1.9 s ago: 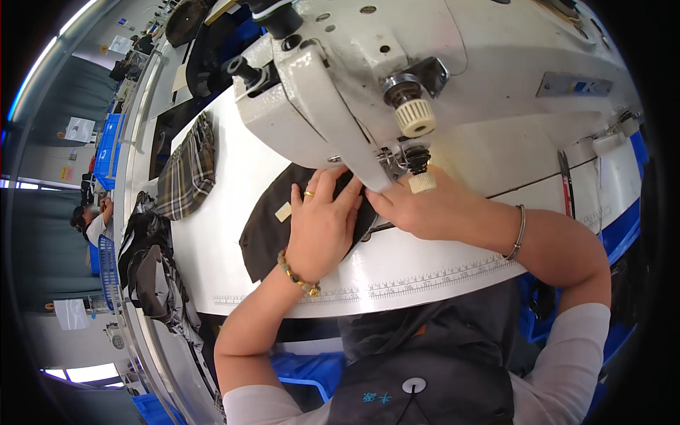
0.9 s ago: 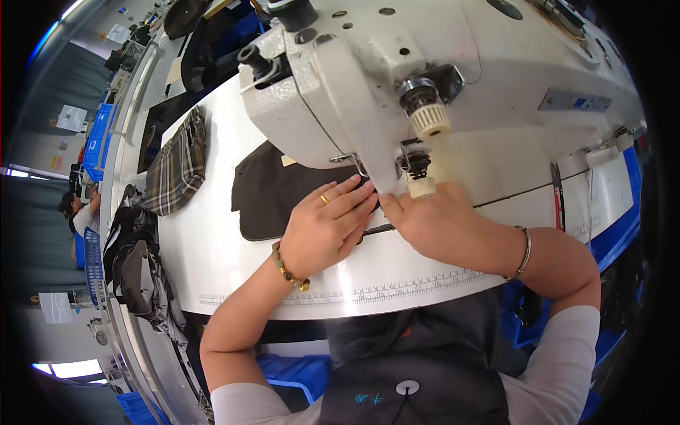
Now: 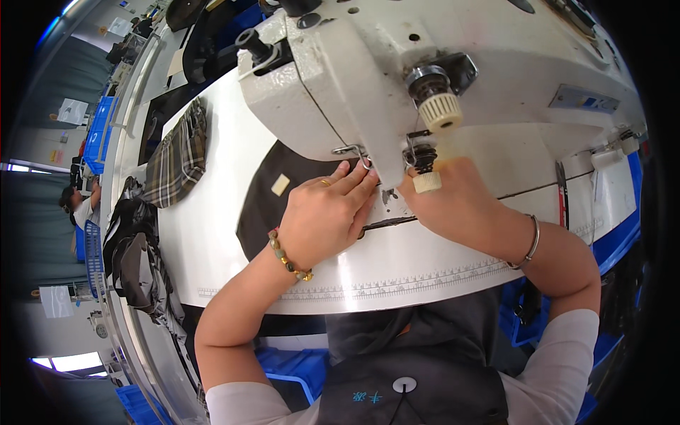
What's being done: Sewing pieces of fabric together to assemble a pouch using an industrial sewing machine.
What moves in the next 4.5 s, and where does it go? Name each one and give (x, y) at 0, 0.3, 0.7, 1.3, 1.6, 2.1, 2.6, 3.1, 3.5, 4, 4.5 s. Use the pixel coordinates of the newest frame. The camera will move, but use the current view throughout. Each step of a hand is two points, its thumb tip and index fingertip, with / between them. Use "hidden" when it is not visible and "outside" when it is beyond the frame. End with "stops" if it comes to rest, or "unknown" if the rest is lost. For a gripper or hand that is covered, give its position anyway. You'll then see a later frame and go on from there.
dark pouch panel with stitched edge and sticker: (285, 193) (318, 208) (331, 232) (321, 227) (322, 226) (330, 226) (330, 225) (329, 226) (331, 228) (331, 234) (331, 235)
left hand: (364, 198)/(374, 173) (381, 224)/(376, 185) (385, 317)/(380, 260) (348, 304)/(332, 300) (352, 304)/(336, 298) (349, 310)/(357, 299) (353, 316)/(360, 315) (347, 313)/(350, 311) (321, 313)/(309, 324) (320, 325)/(322, 327) (331, 320)/(326, 328)
right hand: (417, 198)/(419, 198) (418, 199)/(421, 196) (411, 196)/(420, 196) (394, 212)/(392, 204) (383, 263)/(389, 255) (392, 293)/(394, 291) (394, 297)/(395, 291) (389, 297)/(390, 297) (387, 295)/(393, 295) (399, 307)/(403, 304) (404, 306)/(415, 306)

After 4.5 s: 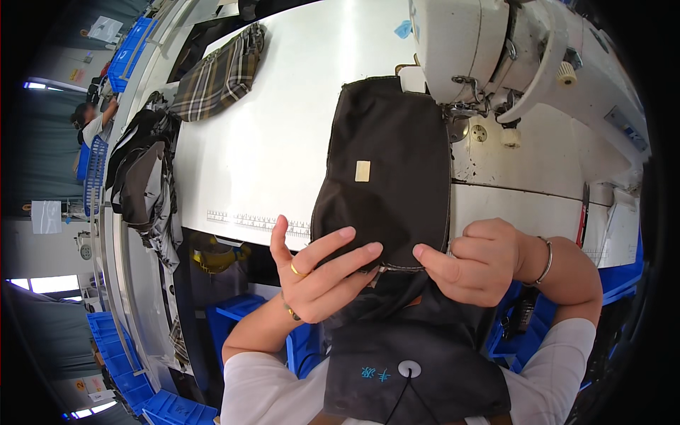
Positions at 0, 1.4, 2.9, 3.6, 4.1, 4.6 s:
dark pouch panel with stitched edge and sticker: (388, 174) (386, 173) (384, 163) (380, 123) (363, 110) (356, 109)
left hand: (362, 266)/(355, 273) (356, 266)/(364, 272) (416, 241)/(432, 191) (424, 187)/(431, 146) (421, 172)/(430, 153) (419, 164)/(431, 152)
right hand: (444, 264)/(454, 266) (428, 266)/(432, 255) (431, 286)/(436, 273) (443, 213)/(451, 211) (452, 192)/(459, 189) (455, 190)/(456, 191)

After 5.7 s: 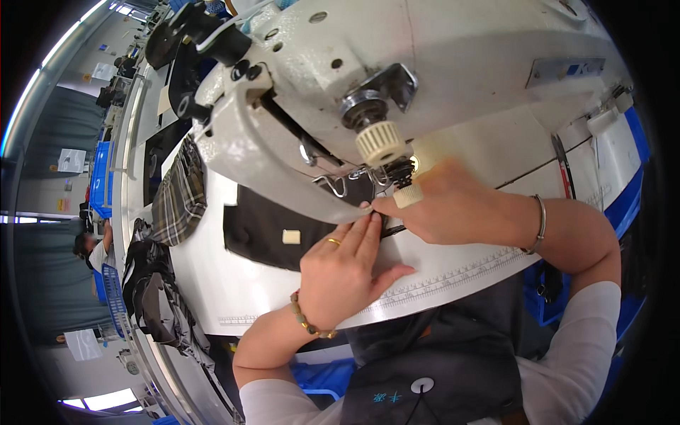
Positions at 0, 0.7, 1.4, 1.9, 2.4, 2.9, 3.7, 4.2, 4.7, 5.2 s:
dark pouch panel with stitched edge and sticker: (287, 223) (294, 223) (616, 250) (608, 264) hidden hidden hidden hidden hidden hidden
plaid fabric piece: (178, 195) (178, 195) (178, 195) (178, 195) (178, 195) (176, 197) (305, 264) (309, 274) (344, 219) (322, 272)
dark lining piece with grey back and sticker: (152, 309) (152, 309) (152, 309) (152, 309) (152, 309) (152, 309) (152, 309) (139, 300) (283, 272) (351, 335)
left hand: (403, 264)/(372, 218) (381, 229)/(381, 207) (311, 284)/(301, 265) (321, 276)/(298, 245) (215, 212)/(205, 200) (173, 205)/(176, 209) (213, 287)/(188, 282) (163, 327)/(156, 326) (361, 283)/(345, 257) (327, 316)/(321, 309)

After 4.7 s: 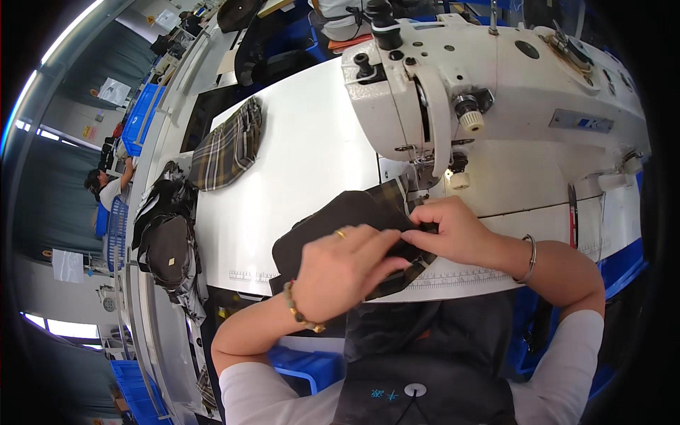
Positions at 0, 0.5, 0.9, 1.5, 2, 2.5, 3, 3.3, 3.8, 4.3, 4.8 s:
plaid fabric piece: (391, 202) (365, 238) (376, 227) (386, 214) (419, 219) (445, 265) (445, 270) (396, 227) (395, 216) hidden hidden
dark lining piece with grey back and sticker: (324, 234) (372, 305) (379, 291) (386, 283) (386, 284) (387, 288) (387, 291) (376, 286) (373, 281) (378, 277) (369, 270)
left hand: (391, 260)/(387, 231) (354, 282)/(348, 276) (373, 257)/(370, 249) (392, 235)/(375, 235) (396, 238)/(375, 237) (393, 238)/(393, 233) (399, 241)/(394, 228) (379, 229)/(375, 221) (368, 218)/(363, 216) (369, 215)/(364, 213) (369, 200)/(361, 204)
right hand: (405, 237)/(418, 231) (415, 276)/(418, 265) (413, 254)/(428, 243) (417, 233)/(435, 225) (416, 236)/(434, 229) (413, 233)/(424, 230) (411, 240)/(420, 235) (413, 245)/(417, 239) (412, 239)/(428, 237) (412, 220)/(414, 217) (409, 230)/(419, 228)

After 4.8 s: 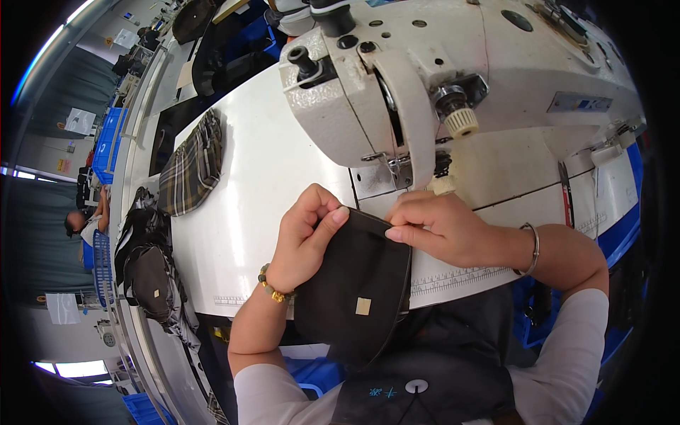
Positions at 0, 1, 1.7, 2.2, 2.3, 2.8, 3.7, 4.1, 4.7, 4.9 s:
plaid fabric piece: hidden (333, 291) (340, 256) (350, 255) (347, 256) (348, 255) (362, 259) (365, 259) (367, 250) (369, 250)
dark lining piece with grey back and sticker: (353, 287) (320, 242) (331, 216) (307, 201) (298, 201) (289, 201) (294, 215) (297, 214) (296, 210) (295, 209)
left hand: (342, 210)/(334, 215) (375, 185)/(371, 174) (374, 157)/(377, 140) (349, 220)/(375, 183) (354, 214)/(374, 185) (364, 198)/(375, 182) (368, 212)/(382, 196) (374, 212)/(388, 201) (366, 202)/(380, 185) (370, 203)/(384, 183)
right hand: (391, 238)/(401, 233) (401, 229)/(401, 222) (413, 210)/(403, 199) (416, 214)/(413, 207) (410, 220)/(402, 208) (408, 233)/(387, 208) (408, 240)/(404, 225) (411, 246)/(404, 222) (405, 230)/(405, 220) (405, 229)/(404, 221)

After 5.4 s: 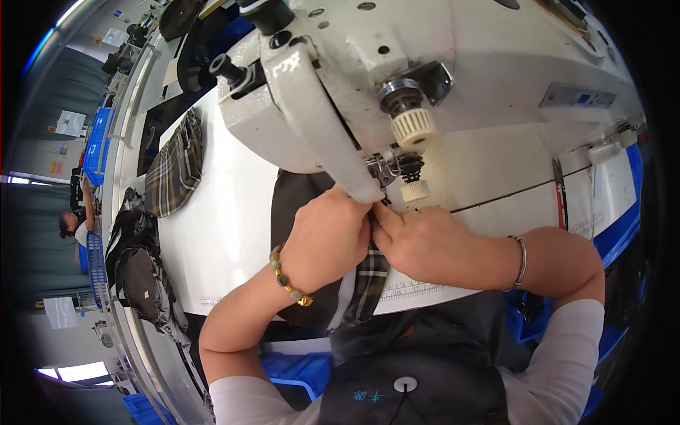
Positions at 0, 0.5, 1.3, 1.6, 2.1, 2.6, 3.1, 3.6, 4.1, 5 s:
plaid fabric piece: (368, 282) (354, 286) (362, 300) (362, 301) (367, 281) (371, 294) (370, 297) (354, 263) (364, 250) hidden
dark lining piece with grey back and sticker: (297, 207) (293, 205) (315, 222) (318, 225) (309, 198) (319, 226) (320, 224) (293, 196) (282, 204) (287, 199)
left hand: (360, 217)/(372, 195) (348, 232)/(361, 203) (353, 270)/(373, 220) (360, 270)/(378, 221) (365, 232)/(368, 215) (362, 274)/(381, 226) (363, 270)/(383, 227) (358, 214)/(364, 204) (349, 236)/(363, 218) (356, 229)/(376, 208)
right hand: (397, 244)/(386, 225) (379, 263)/(387, 229) (391, 274)/(392, 256) (397, 280)/(394, 256) (396, 246)/(393, 227) (398, 282)/(393, 256) (398, 286)/(393, 257) (393, 250)/(392, 227) (391, 257)/(392, 238) (391, 256)/(393, 240)

